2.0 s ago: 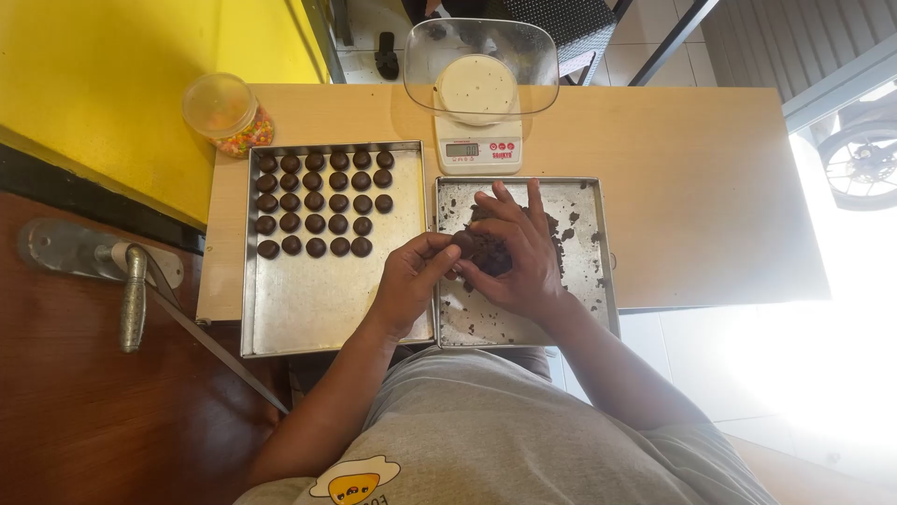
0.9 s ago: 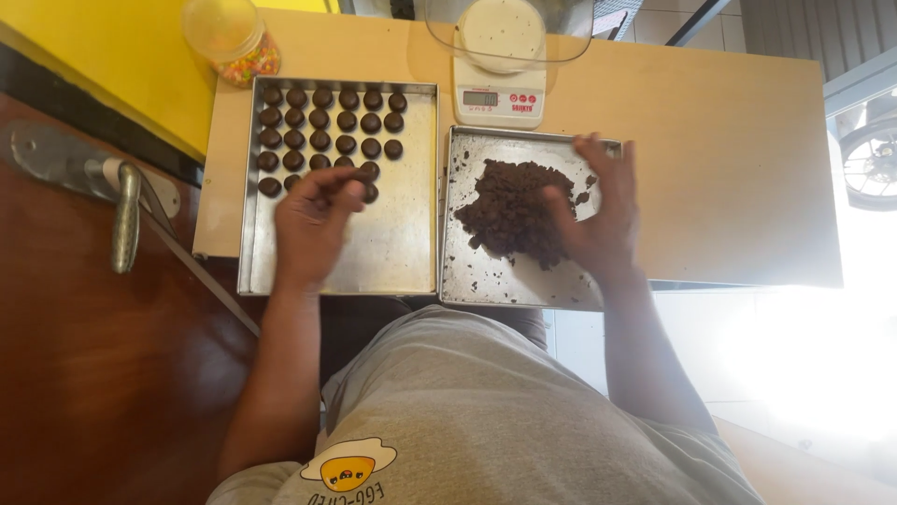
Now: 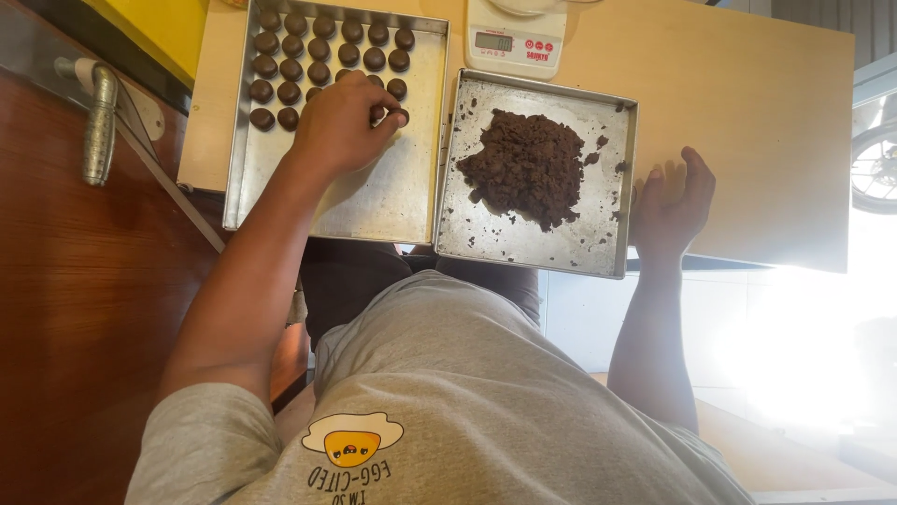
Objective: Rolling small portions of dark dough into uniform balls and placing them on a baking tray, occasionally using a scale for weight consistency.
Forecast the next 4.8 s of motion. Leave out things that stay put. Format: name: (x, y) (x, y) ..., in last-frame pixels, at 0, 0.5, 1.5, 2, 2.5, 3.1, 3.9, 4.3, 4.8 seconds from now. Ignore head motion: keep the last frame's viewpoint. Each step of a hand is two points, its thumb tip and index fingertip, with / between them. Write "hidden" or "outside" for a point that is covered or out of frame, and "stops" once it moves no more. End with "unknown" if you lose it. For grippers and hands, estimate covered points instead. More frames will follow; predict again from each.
left hand: (400, 117)/(396, 116) (407, 121)/(382, 104) (408, 124)/(390, 97) (436, 116)/(404, 60) (438, 94)/(411, 42) (463, 117)/(447, 55) (494, 178)/(504, 152) (479, 168)/(488, 145) (492, 169)/(504, 149)
right hand: (663, 173)/(687, 149) (662, 174)/(681, 149) (665, 179)/(679, 154) (660, 173)/(675, 156) (663, 169)/(675, 154) (669, 166)/(671, 148) (493, 198)/(497, 158) (511, 177)/(507, 162) (543, 195)/(539, 186)

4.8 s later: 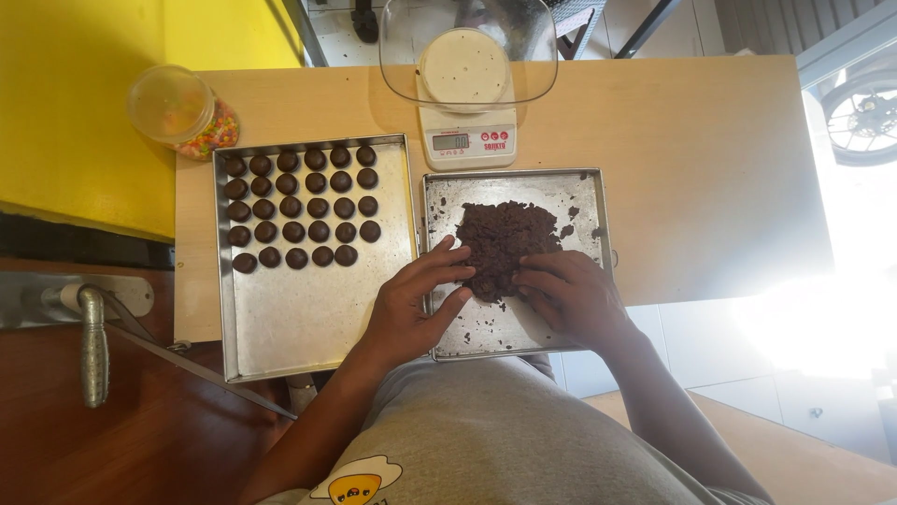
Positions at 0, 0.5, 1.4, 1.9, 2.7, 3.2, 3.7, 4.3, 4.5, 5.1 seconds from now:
dark dough ball: hidden hidden hidden hidden hidden hidden (494, 261) (511, 264) (515, 264) (479, 270)
right hand: (524, 288)/(518, 279) (537, 287)/(534, 269) (565, 249)/(565, 245) (569, 254)/(566, 236) (572, 264)/(569, 258) (559, 251)/(554, 239) (503, 266)/(507, 255) (521, 254)/(521, 246) (530, 262)/(530, 252) (492, 301)/(485, 248)

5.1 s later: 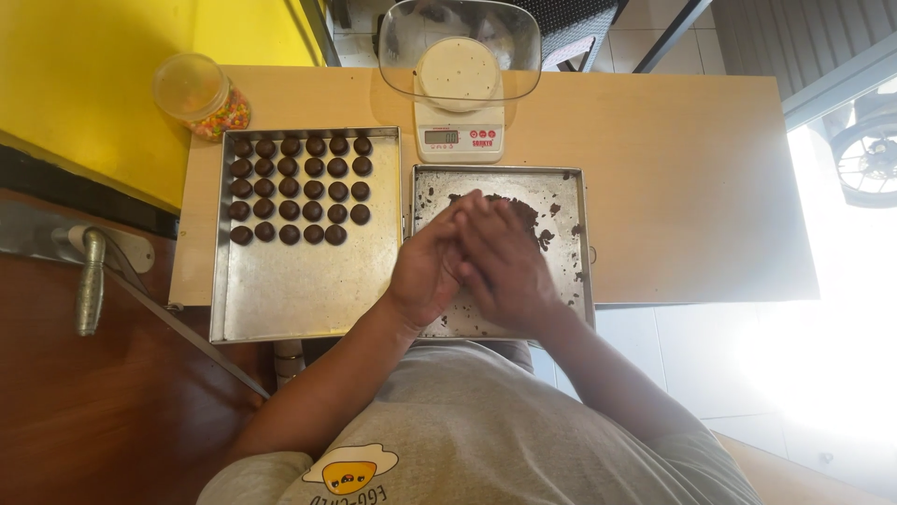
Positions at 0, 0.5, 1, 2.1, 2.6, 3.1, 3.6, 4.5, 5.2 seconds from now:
dark dough ball: (452, 243) (419, 242) hidden hidden hidden hidden hidden hidden hidden
left hand: (460, 214)/(484, 195) (385, 188)/(438, 173) (381, 201)/(439, 191) (351, 192)/(424, 168) (370, 199)/(438, 181) (390, 200)/(481, 181) (387, 200)/(456, 172) (369, 181)/(457, 165) (388, 189)/(466, 179)
right hand: (460, 267)/(457, 218) (432, 267)/(421, 223) (406, 281)/(398, 222) (415, 281)/(405, 230) (408, 262)/(403, 206) (364, 305)/(341, 237) (347, 312)/(320, 233) (347, 313)/(318, 239) (371, 247)/(364, 172)

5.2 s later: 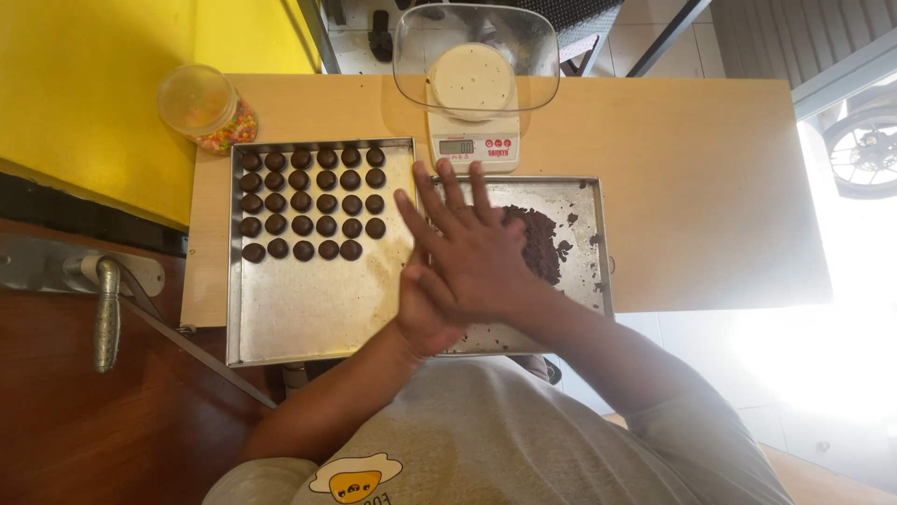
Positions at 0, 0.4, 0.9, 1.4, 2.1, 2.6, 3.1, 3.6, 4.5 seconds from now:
left hand: (411, 207)/(491, 195) (391, 225)/(469, 207) (366, 206)/(414, 178) (442, 235)/(477, 211) (381, 210)/(447, 178) (442, 214)/(504, 205) (373, 193)/(427, 167) (367, 161)/(442, 120) (375, 163)/(450, 122)
right hand: (399, 270)/(390, 192) (419, 254)/(421, 184) (421, 322)/(400, 276) (437, 256)/(424, 189) (387, 329)/(354, 257) (380, 289)/(354, 216) (427, 300)/(412, 231) (437, 265)/(433, 192) (470, 245)/(459, 176)

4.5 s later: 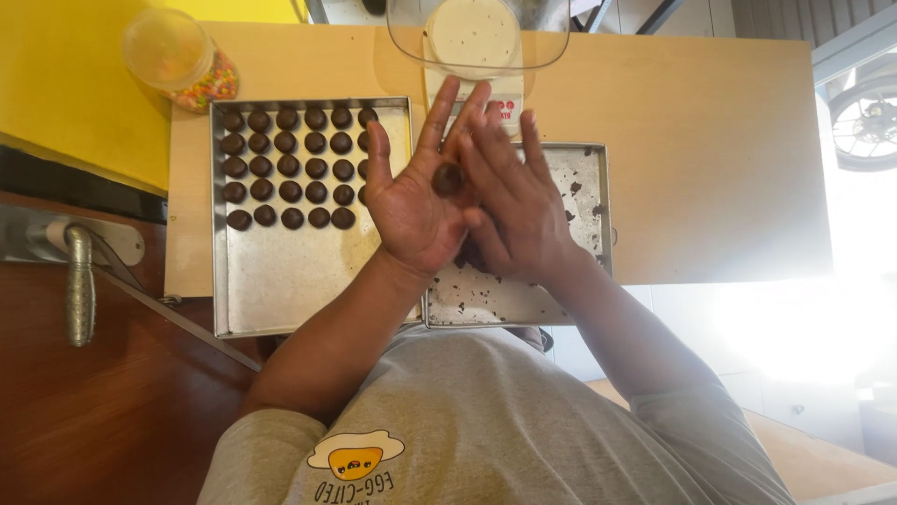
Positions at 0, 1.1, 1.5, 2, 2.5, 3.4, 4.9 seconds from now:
dark dough ball: (447, 180) (436, 221) (458, 160) (476, 23) (469, 33) stops
left hand: (371, 123)/(454, 78) (371, 127)/(463, 86) (352, 149)/(422, 110) (430, 287)/(445, 248) (437, 283)/(450, 249) (477, 271)/(493, 254) unknown
right hand: (474, 215)/(463, 140) (436, 240)/(429, 197) (447, 174)/(458, 141) (477, 34)/(488, 26) unknown

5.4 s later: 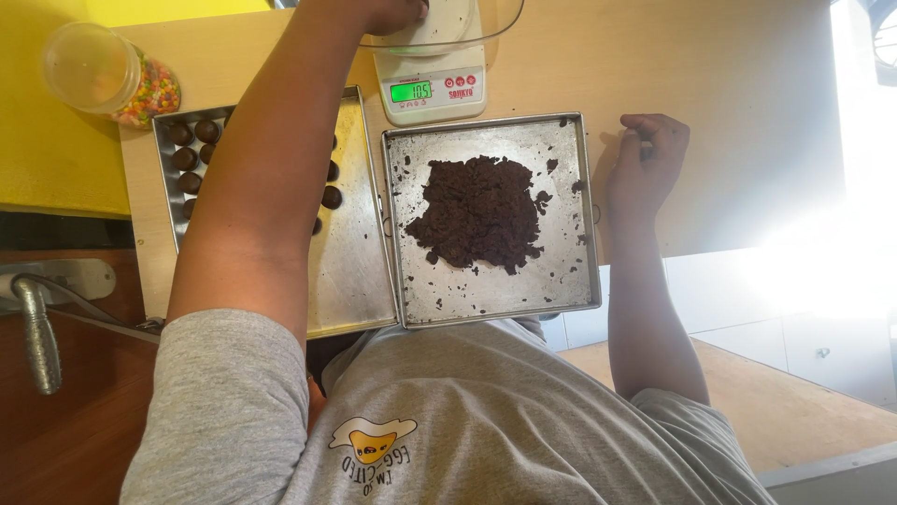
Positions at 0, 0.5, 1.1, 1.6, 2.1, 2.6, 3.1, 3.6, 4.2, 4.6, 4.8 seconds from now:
right hand: (634, 134)/(621, 122) (633, 145)/(619, 128) (630, 149)/(619, 132) (629, 149)/(615, 134) (629, 148)/(615, 132) (628, 148)/(614, 132) (612, 142)/(604, 124) (549, 201)/(530, 176) (517, 273)/(535, 232) (537, 266)/(535, 243) (531, 275)/(531, 265)

